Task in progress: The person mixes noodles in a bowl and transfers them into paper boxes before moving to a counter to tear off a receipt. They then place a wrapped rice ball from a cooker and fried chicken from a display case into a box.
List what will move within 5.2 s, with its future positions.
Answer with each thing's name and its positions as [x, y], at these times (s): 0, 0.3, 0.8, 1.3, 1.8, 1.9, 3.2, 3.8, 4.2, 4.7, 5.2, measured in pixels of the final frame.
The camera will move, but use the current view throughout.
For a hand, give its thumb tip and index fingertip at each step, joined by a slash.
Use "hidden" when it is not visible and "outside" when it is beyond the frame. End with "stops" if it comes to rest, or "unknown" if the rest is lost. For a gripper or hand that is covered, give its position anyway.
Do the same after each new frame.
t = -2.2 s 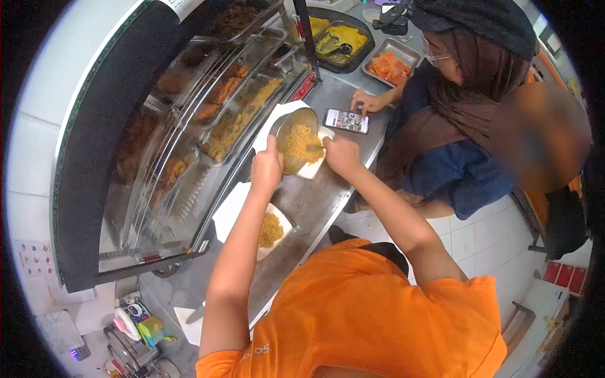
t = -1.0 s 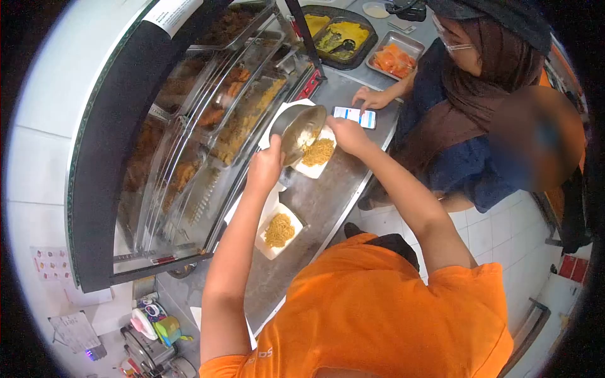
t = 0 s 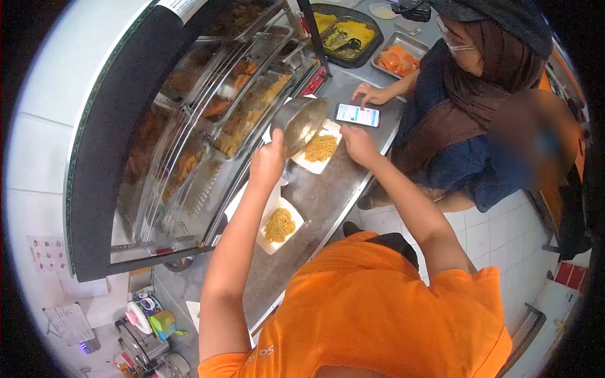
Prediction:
steel mixing bowl: [300, 127] [292, 128] [253, 168] [226, 271] [250, 267] [251, 266] [234, 243] [250, 199] [227, 250] [226, 264] [234, 246]
metal fork: [334, 131] [314, 145] [321, 144] [330, 162] [323, 161] [323, 158] [303, 116] [163, 59] [136, 178] [200, 213] [255, 217]
left hand: [280, 146]/[277, 139] [277, 149]/[272, 140] [242, 201]/[231, 195] [226, 297]/[221, 298] [248, 291]/[243, 290] [249, 290]/[244, 289] [231, 272]/[224, 270] [241, 221]/[235, 221] [222, 274]/[217, 272] [222, 287]/[217, 283] [230, 261]/[224, 259]
right hand: [347, 137]/[347, 135] [333, 142]/[331, 140] [329, 146]/[332, 144] [342, 149]/[343, 148] [334, 154]/[337, 154] [334, 154]/[337, 153] [324, 112]/[323, 113] [191, 46]/[195, 47] [151, 167]/[155, 161] [214, 209]/[218, 205] [267, 222]/[269, 219]

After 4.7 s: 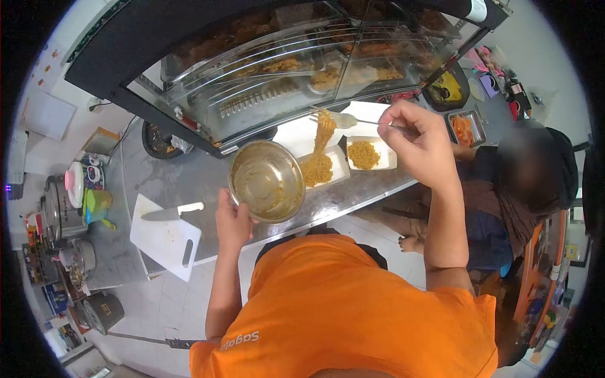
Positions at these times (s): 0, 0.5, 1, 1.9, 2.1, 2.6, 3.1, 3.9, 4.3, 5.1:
steel mixing bowl: [267, 181] [291, 168] [296, 168] [251, 198] [239, 229] [200, 299] [184, 304] [191, 273] [215, 235] [242, 225]
metal fork: [354, 121] [318, 156] [323, 185] [334, 167] [344, 176] hidden hidden hidden [332, 175] [258, 222]
left hand: [243, 204]/[238, 196] [275, 181]/[270, 175] [282, 184]/[276, 178] [238, 224]/[233, 223] [226, 257]/[219, 253] [195, 320]/[190, 317] [181, 324]/[176, 321] [181, 295]/[172, 285] [202, 264]/[191, 251] [225, 251]/[220, 250]
right hand: [386, 131]/[386, 131] [327, 169]/[329, 167] [337, 190]/[336, 187] [345, 168]/[344, 168] [355, 180]/[354, 179] [319, 193]/[321, 191] [312, 190]/[316, 189] [301, 184]/[305, 182] [331, 189]/[329, 190] [274, 231]/[276, 220]

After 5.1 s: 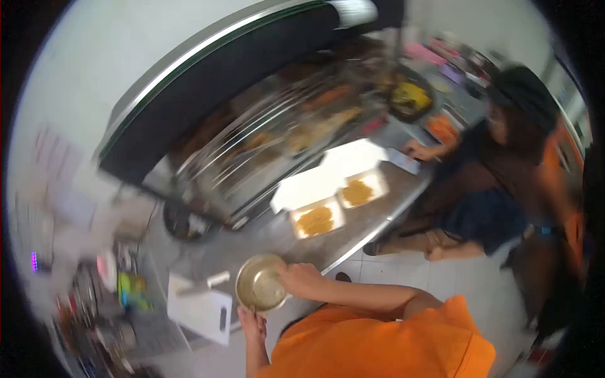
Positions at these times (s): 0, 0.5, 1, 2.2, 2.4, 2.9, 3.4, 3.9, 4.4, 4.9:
steel mixing bowl: [263, 283] [180, 334] [144, 323] stops
metal fork: [270, 272] [179, 326] [141, 317] stops
black stone mortar: [185, 220] [185, 220] [185, 220] [185, 220] [185, 220] [185, 220] [185, 220] [185, 220] [185, 220] [188, 208]
left hand: [251, 306]/[247, 306] [184, 352]/[183, 353] [152, 344]/[157, 344] [250, 278]/[249, 276] [256, 267]/[253, 264] [288, 243]/[287, 244] [235, 209]/[204, 206] [235, 200]/[218, 197] [234, 241]/[226, 232] [203, 222]/[203, 219]
right hand: [284, 277]/[284, 267] [228, 318]/[227, 308] [203, 218]/[204, 223] [250, 233]/[237, 239] [251, 231]/[243, 234] [284, 202]/[271, 194] [331, 201]/[365, 170] [354, 200]/[332, 172] [228, 166]/[238, 155] [232, 162]/[240, 150]

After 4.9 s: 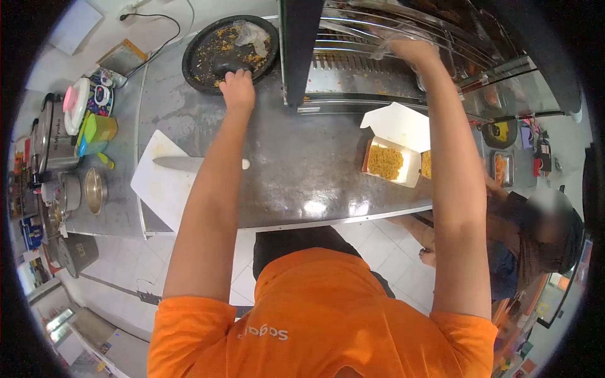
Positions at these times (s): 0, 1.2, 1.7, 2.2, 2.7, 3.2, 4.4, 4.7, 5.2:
black stone mortar: [231, 54] [226, 82] stops
black stone pestle: [224, 69] hidden [238, 96] [210, 75] [226, 53] [212, 66] [258, 78] stops
fried chicken piece: hidden [186, 71] [166, 85] [166, 85] [166, 85] [166, 85] [200, 77] [207, 63] [306, 138]
white cutting board: [170, 184] [170, 184] [175, 183] [183, 164] stops
white-handled knife: [191, 163] [191, 163] [197, 160] [208, 141] stops
left hand: [247, 82]/[247, 78] [172, 242]/[163, 240] [161, 212]/[159, 215] [139, 204]/[136, 201] [141, 229]/[136, 227] [140, 230]/[134, 227] [134, 243]/[130, 240] [131, 240]/[128, 238] [139, 207]/[136, 202]
right hand: [380, 44]/[390, 38] [197, 74]/[211, 65] [222, 109]/[232, 87] [189, 69]/[197, 52] [192, 66]/[204, 47] [186, 80]/[198, 58] [187, 87]/[188, 70] [194, 66]/[199, 64] [312, 124]/[303, 121]

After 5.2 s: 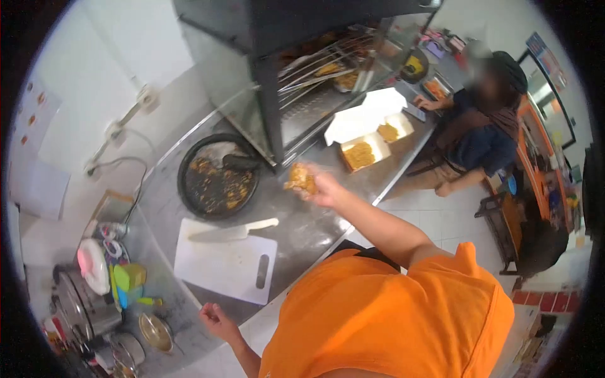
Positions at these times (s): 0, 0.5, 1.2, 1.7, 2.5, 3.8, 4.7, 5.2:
black stone pestle: [240, 163] [240, 163] [240, 163] [240, 163] [240, 163] [207, 182] [217, 196] [235, 162]
fried chicken piece: [301, 178] [372, 145] stops
fried chicken piece: hidden hidden hidden hidden [204, 188] [191, 204] [191, 204] [204, 198]
left hand: [216, 305]/[211, 304] [284, 260]/[279, 256] [326, 251]/[323, 249] [315, 262]/[313, 260] [266, 322]/[263, 323] [240, 339]/[237, 340] [250, 338]/[247, 340] [256, 345]/[253, 348]
right hand: [302, 163]/[295, 165] [376, 126]/[376, 122] [345, 87]/[340, 78] [342, 79]/[337, 70] [214, 192]/[209, 187] [196, 193]/[203, 171] [207, 207]/[209, 191] [224, 204]/[196, 190]

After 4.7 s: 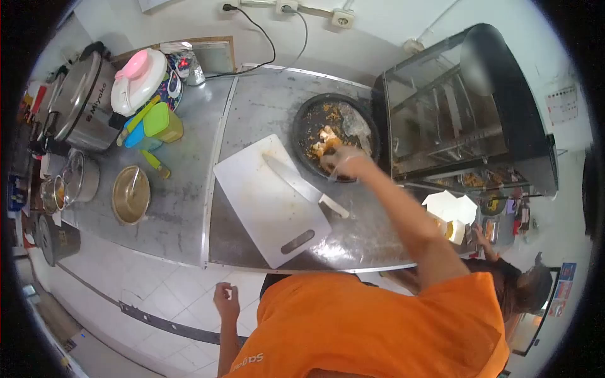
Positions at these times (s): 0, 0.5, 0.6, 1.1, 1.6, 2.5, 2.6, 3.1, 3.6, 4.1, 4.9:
black stone pestle: [331, 156] [363, 147] [363, 147] [363, 147] [363, 147] [363, 147] [363, 147] [363, 147] [363, 147] [363, 147] hidden
fried chicken piece: [328, 145] [327, 148] [324, 146] [318, 119] [450, 224] [459, 234] [459, 234] [459, 234] [459, 234] [459, 234] hidden
left hand: [232, 287]/[228, 287] [232, 297]/[226, 297] [230, 298]/[225, 298] [234, 305]/[230, 305] [314, 282]/[312, 283] [401, 259]/[400, 257] [401, 260]/[399, 257] [291, 213]/[286, 213] [278, 237]/[287, 223] [288, 233]/[294, 221] [413, 335]/[412, 333]
right hand: [329, 160]/[336, 148] [332, 168]/[326, 135] [323, 161]/[320, 130] [320, 126]/[318, 119] [456, 220]/[454, 217] [424, 258]/[401, 258] [416, 258]/[394, 259] [360, 236]/[348, 225] [332, 218]/[330, 214] [323, 238]/[324, 232] [412, 362]/[418, 355]

